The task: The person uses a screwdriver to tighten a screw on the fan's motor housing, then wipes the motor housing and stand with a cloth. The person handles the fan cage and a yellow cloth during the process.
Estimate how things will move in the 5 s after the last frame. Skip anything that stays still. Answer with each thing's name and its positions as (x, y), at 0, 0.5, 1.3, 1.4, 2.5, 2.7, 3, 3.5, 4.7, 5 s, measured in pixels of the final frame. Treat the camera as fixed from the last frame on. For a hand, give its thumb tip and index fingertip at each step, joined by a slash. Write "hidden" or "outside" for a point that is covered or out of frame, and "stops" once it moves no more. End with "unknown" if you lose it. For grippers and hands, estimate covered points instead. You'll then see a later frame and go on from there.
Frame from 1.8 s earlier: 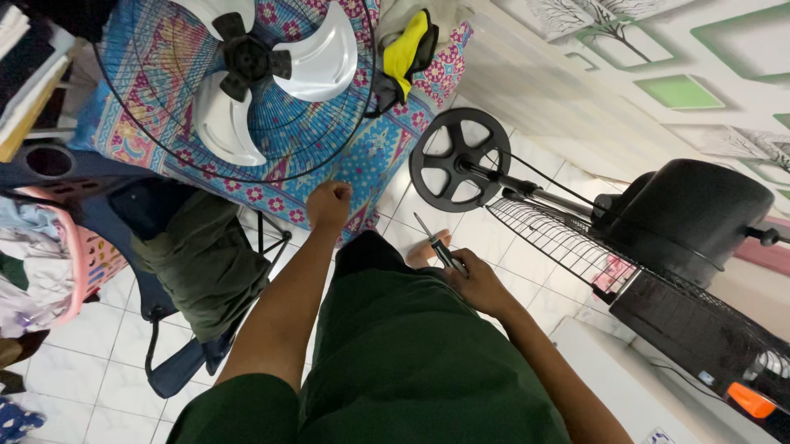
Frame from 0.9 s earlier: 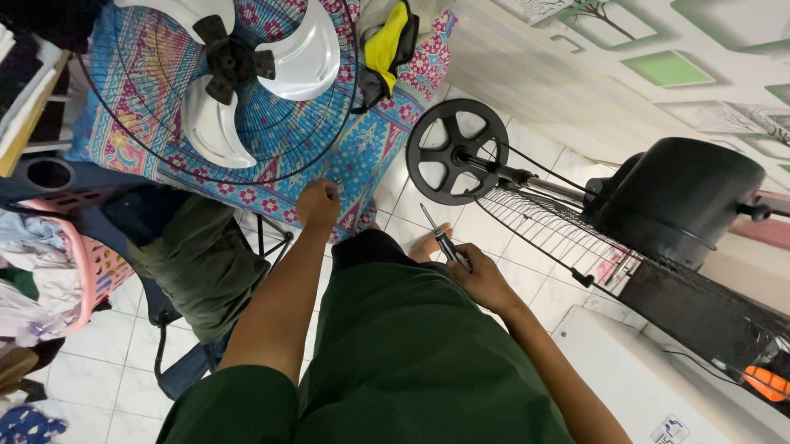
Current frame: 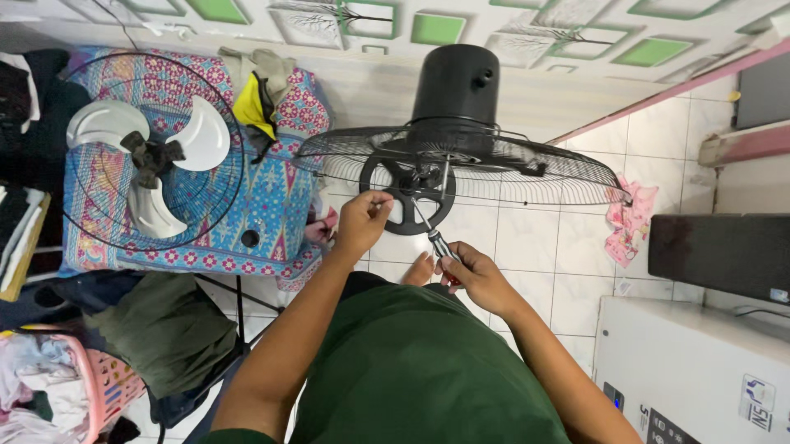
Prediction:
screwdriver with red, black and white handle: (438, 243) (470, 236) (448, 222) (448, 221) (451, 214) stops
left hand: (391, 203)/(389, 199) (447, 185)/(449, 179) (454, 172)/(455, 168) (453, 171)/(453, 168) (459, 166)/(457, 162) (460, 166)/(457, 161) (462, 167)/(458, 164) (461, 163)/(460, 164) (449, 164)/(455, 169) (439, 159)/(448, 159)
right hand: (446, 258)/(438, 260) (478, 245)/(458, 250) (457, 229)/(433, 232) (456, 227)/(432, 231) (466, 223)/(436, 218) (466, 223)/(441, 218) (469, 224)/(442, 219) (471, 222)/(448, 224) (445, 239)/(432, 238) (465, 219)/(437, 220)

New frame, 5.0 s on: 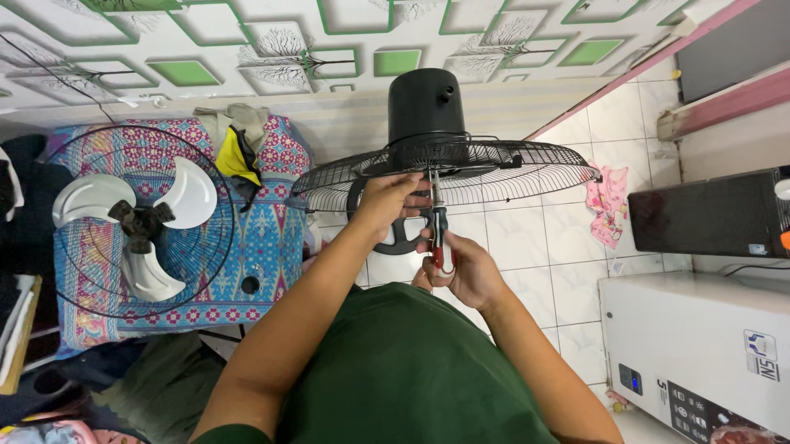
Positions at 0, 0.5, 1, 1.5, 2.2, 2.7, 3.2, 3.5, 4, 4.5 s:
left hand: (415, 178)/(423, 176) (441, 195)/(437, 202) (439, 213)/(446, 211) (445, 213)/(440, 215) (444, 206)/(444, 211) (422, 177)/(443, 173) (416, 164)/(435, 170) stops
right hand: (451, 231)/(425, 237) (437, 243)/(435, 240) (463, 231)/(436, 231) (435, 261)/(438, 254) (433, 258)/(430, 248) (438, 262)/(421, 250) (458, 236)/(430, 234) (436, 247)/(429, 243) (439, 237)/(438, 235) (444, 232)/(439, 238)

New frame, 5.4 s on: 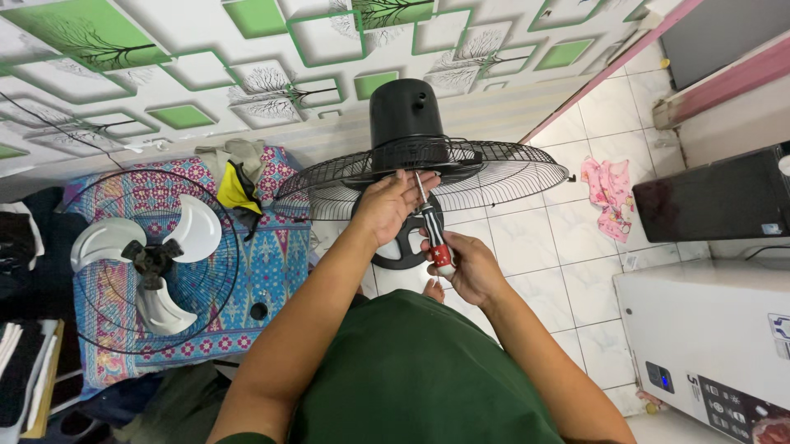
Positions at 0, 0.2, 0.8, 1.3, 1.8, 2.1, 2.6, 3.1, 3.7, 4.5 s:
left hand: (401, 168)/(421, 174) (402, 168)/(423, 174) (405, 167)/(424, 174) (401, 162)/(422, 170) (400, 161)/(421, 167) (401, 165)/(421, 171) (400, 170)/(416, 175) (402, 175)/(415, 182) (409, 183)/(419, 185) (410, 180)/(418, 181)
right hand: (450, 233)/(426, 235) (437, 240)/(431, 238) (435, 239)/(432, 232) (436, 238)/(432, 234) (436, 231)/(429, 231) (430, 240)/(434, 233) (436, 239)/(437, 235) (432, 242)/(432, 238) (434, 245)/(436, 240) (439, 244)/(443, 240)

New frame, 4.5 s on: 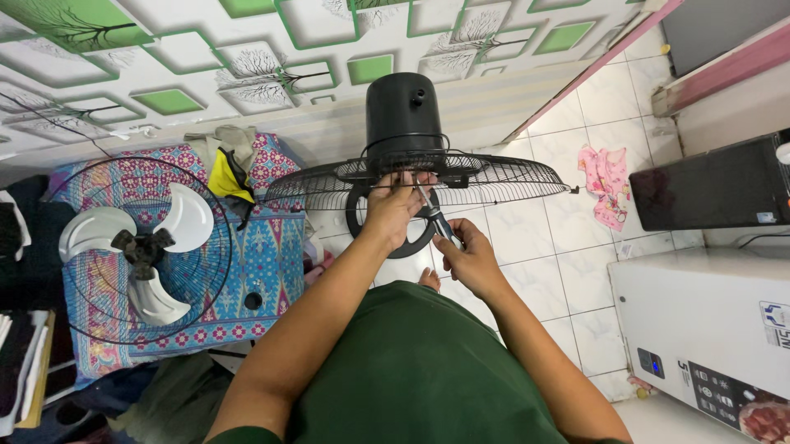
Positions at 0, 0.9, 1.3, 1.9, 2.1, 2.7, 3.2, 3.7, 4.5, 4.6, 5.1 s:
screwdriver with red, black and white handle: (441, 223) (443, 225) (444, 226) (420, 240) (394, 241) (303, 271) (264, 278) (276, 273) (275, 248) (283, 241) (246, 234)
left hand: (407, 173)/(415, 174) (405, 177)/(415, 179) (400, 178)/(409, 180) (366, 207)/(374, 208) (344, 224)/(351, 222) (254, 280)/(253, 277) (239, 278)/(242, 278) (245, 274)/(249, 273) (270, 239)/(286, 259) (280, 237)/(288, 256) (250, 242)/(239, 232)
right hand: (436, 238)/(440, 235) (439, 241)/(443, 237) (441, 242)/(445, 238) (419, 255)/(424, 249) (392, 258)/(398, 252) (300, 283)/(309, 274) (260, 289)/(271, 280) (270, 284)/(283, 277) (272, 297)/(273, 269) (277, 290)/(281, 273) (310, 281)/(312, 272)

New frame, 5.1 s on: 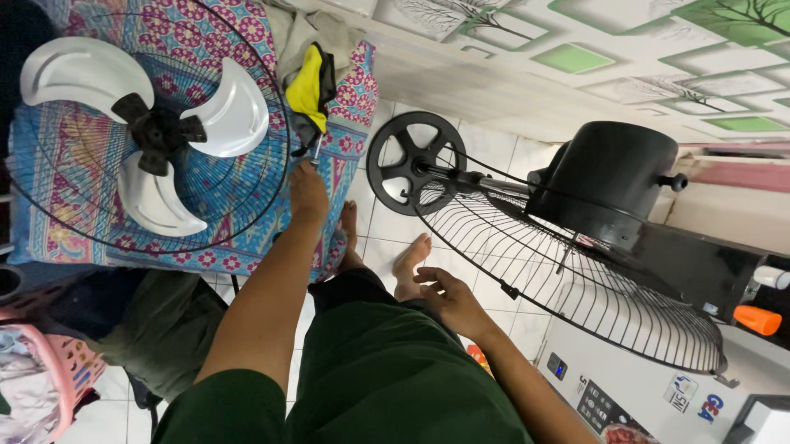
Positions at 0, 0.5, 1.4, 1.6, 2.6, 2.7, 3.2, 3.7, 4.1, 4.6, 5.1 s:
screwdriver with red, black and white handle: (311, 166) (312, 194) stops
black wire rear fan cage: (568, 269) (568, 269) (587, 294) (598, 307) (398, 390) (359, 393) (168, 262) (141, 196) (141, 168) (146, 153) (163, 150)
left hand: (314, 178)/(305, 162) (380, 202)/(352, 163) (417, 264)/(462, 257) (426, 305)/(464, 279) outside/(205, 431) outside (14, 418)/(60, 387) (69, 312)/(96, 296) (78, 281)/(106, 270) (110, 257)/(105, 256) (203, 235)/(172, 224)
right hand: (425, 290)/(419, 274) (490, 295)/(492, 276) (706, 333)/(692, 316) (712, 341)/(696, 326) (585, 374)/(587, 350) (543, 371)/(564, 341) (380, 300)/(390, 256) (284, 259)/(296, 239) (278, 231)/(291, 211) (277, 224)/(292, 195) (326, 199)/(337, 185)

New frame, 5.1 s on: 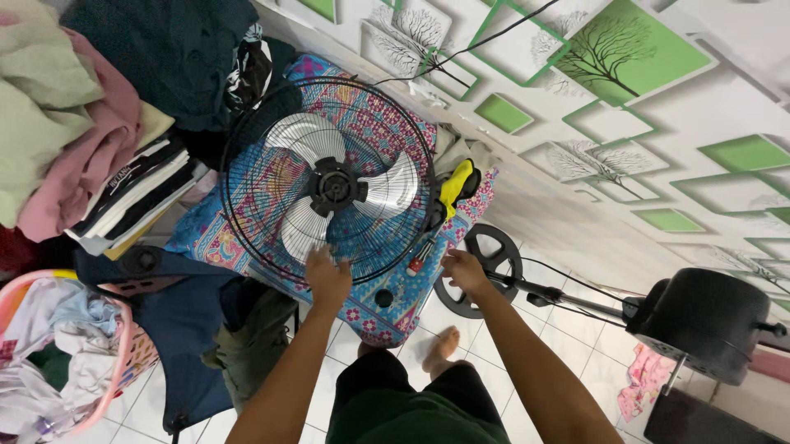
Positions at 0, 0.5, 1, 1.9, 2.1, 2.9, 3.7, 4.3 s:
beige cloth: (464, 153) (464, 153) (464, 153) (523, 140) (567, 181) (572, 353) (652, 379) (626, 423)
left hand: (345, 259)/(326, 244) (441, 268)/(437, 255) (451, 264)/(446, 253) (471, 238)/(461, 223) (529, 240)/(491, 187) (583, 337)/(567, 337) (675, 393)/(644, 354) (649, 401)/(645, 390)
right hand: (444, 260)/(448, 253) (476, 246)/(474, 239) (495, 180)/(485, 180) (566, 168)/(547, 152) (625, 218)/(603, 202) (591, 388)/(583, 380) (710, 421)/(710, 409) outside/(666, 429)

